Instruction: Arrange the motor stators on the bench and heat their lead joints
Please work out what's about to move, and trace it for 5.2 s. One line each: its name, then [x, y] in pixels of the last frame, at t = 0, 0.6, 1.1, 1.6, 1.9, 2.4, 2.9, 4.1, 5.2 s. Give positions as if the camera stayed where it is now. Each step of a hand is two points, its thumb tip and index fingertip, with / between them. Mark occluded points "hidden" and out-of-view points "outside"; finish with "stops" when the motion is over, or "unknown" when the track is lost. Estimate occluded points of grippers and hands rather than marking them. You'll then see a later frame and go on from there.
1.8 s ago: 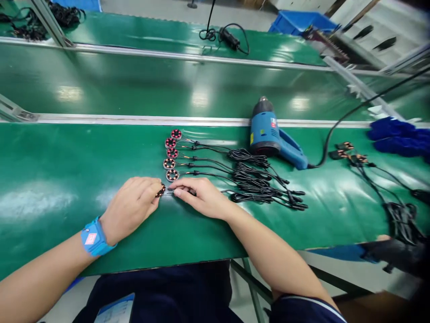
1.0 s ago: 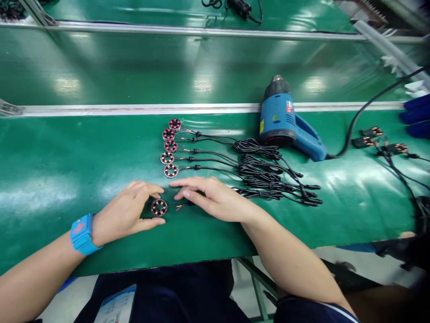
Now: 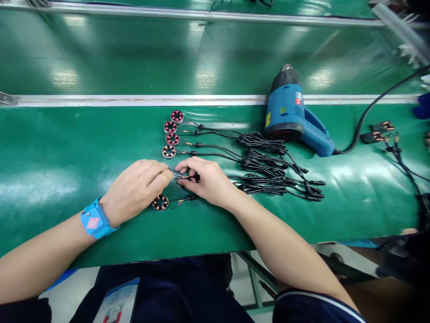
copper-wound stator with black cable: [168, 176] [167, 181] [167, 185] stops
copper-wound stator with black cable: [169, 152] [169, 152] [170, 151] [166, 158] [168, 159] [166, 164] [164, 172] stops
red-wound stator with black cable: [173, 139] [173, 139] [173, 139] [173, 139] [173, 139] [173, 139] [173, 141] [173, 161] [173, 161]
red-wound stator with black cable: [170, 127] [170, 127] [170, 127] [170, 127] [170, 127] [170, 127] [170, 127] [171, 129] [174, 142]
left hand: [164, 180]/[171, 177] [169, 186]/[168, 181] [170, 166]/[171, 154] [166, 161]/[167, 155] [171, 167]/[169, 154] [171, 174]/[166, 166] [175, 148]/[172, 141] [173, 139]/[171, 131] [180, 149]/[176, 135]
right hand: [179, 181]/[176, 172] [187, 175]/[175, 161] [196, 165]/[185, 143] [183, 168]/[174, 153] [181, 159]/[180, 161] [191, 164]/[175, 147] [186, 154]/[177, 133] [195, 138]/[189, 119] [187, 136]/[186, 140]

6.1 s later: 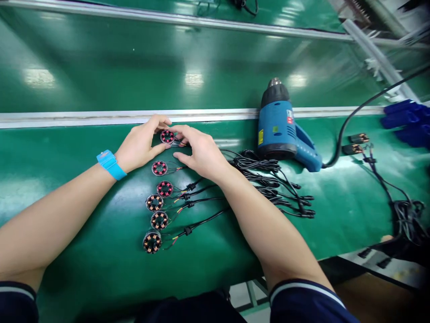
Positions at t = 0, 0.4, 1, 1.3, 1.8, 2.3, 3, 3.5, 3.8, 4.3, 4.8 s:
copper-wound stator with black cable: [153, 241] [153, 241] [153, 241] [153, 241] [153, 241] [153, 241] [177, 217] [239, 200] [250, 209] [246, 202] [250, 204]
copper-wound stator with black cable: [159, 220] [159, 220] [159, 220] [159, 220] [159, 220] [159, 220] [183, 203] [247, 191] [259, 197] hidden hidden
copper-wound stator with black cable: [155, 203] [155, 203] [155, 203] [155, 203] [155, 203] hidden hidden [246, 185] [259, 195] hidden hidden
red-wound stator with black cable: [165, 188] [165, 188] [165, 188] [165, 188] [165, 188] hidden hidden [249, 172] [261, 179] hidden hidden
red-wound stator with black cable: [159, 168] [159, 168] [159, 168] [159, 168] [159, 168] hidden hidden [258, 165] [273, 174] hidden hidden
red-wound stator with black cable: [167, 136] [167, 146] [163, 157] [160, 158] [160, 158] [160, 158] [202, 158] [262, 156] [274, 162] hidden hidden
blue heat gun: [281, 127] [281, 127] [281, 127] [281, 127] [281, 127] [281, 127] [281, 127] [281, 127] [281, 127] [287, 119] [277, 115]
left hand: [170, 146]/[169, 123] [167, 153]/[172, 129] [168, 161]/[163, 160] [164, 149]/[160, 142] [155, 201]/[159, 188] [174, 255]/[171, 190] [188, 212]/[201, 178] [204, 204]/[216, 177] [224, 193]/[226, 163] [305, 161]/[313, 139] [288, 150]/[291, 132]
right hand: [178, 154]/[169, 131] [176, 147]/[178, 149] [197, 150]/[185, 126] [233, 156]/[237, 139] [226, 165]/[240, 147] [236, 211]/[248, 162] [261, 227]/[283, 193] [323, 219]/[355, 194] [279, 212]/[322, 179] [225, 206]/[238, 171] [225, 206]/[240, 173]

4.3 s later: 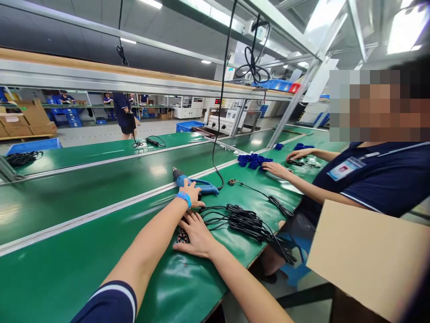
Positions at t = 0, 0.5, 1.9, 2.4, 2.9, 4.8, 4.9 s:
blue heat gun: [187, 184] [182, 184] [178, 186] [179, 185] [180, 185] hidden hidden
left hand: [204, 200]/[201, 189] [194, 198]/[190, 189] [184, 198]/[179, 193] [185, 198]/[181, 192] [184, 201]/[185, 190] unknown
right hand: [172, 251]/[173, 220] [170, 250]/[171, 220] [190, 190]/[195, 181] [207, 178]/[200, 173] [191, 184]/[192, 185] outside outside

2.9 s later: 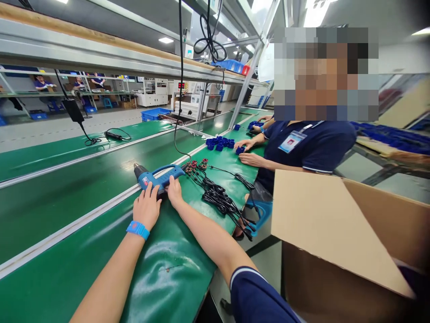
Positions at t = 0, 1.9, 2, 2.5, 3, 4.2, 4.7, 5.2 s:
blue plastic housing: hidden hidden hidden hidden [358, 221] outside outside outside
right hand: [164, 178]/[165, 179] [392, 278]/[396, 276] [374, 272]/[370, 262] unknown

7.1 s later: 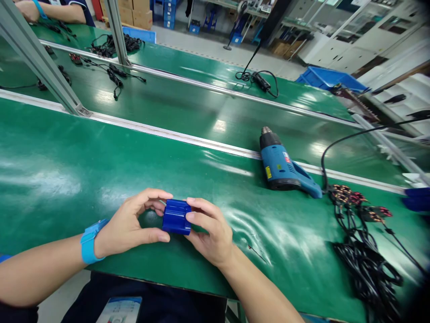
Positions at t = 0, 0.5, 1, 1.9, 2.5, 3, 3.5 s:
blue plastic housing: [177, 217] [174, 218] [181, 216] [170, 227] [169, 232] [167, 200] [107, 155]
left hand: [168, 237]/[169, 197] [167, 239]/[167, 200] [171, 257]/[172, 192] [169, 251]/[181, 200] [151, 203]/[179, 197] [163, 206]/[169, 179] [148, 176]/[143, 150]
right hand: [186, 222]/[187, 217] [172, 242]/[184, 209] [177, 228]/[194, 218] [183, 240]/[173, 250] [163, 251]/[156, 257] [163, 249]/[158, 250] [187, 235]/[170, 231]

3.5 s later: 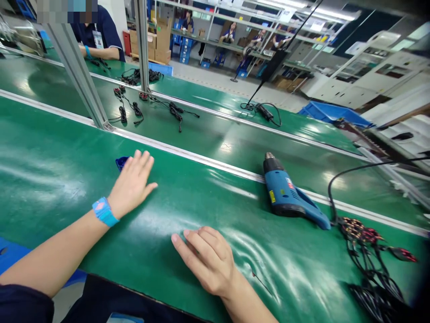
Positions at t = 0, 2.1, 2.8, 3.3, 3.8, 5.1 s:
pair of stators with black cables: [165, 104] [184, 113] [191, 112] [207, 139] [233, 179] [221, 210]
left hand: [157, 187]/[156, 163] [181, 225]/[191, 215] [178, 232]/[190, 220] [172, 251]/[188, 220] [203, 156]/[206, 141] [185, 211]/[188, 191]
right hand: [191, 246]/[175, 240] [194, 126]/[198, 124] [201, 118]/[203, 119] [211, 156]/[223, 155] [238, 204]/[245, 197] [260, 242]/[259, 221]

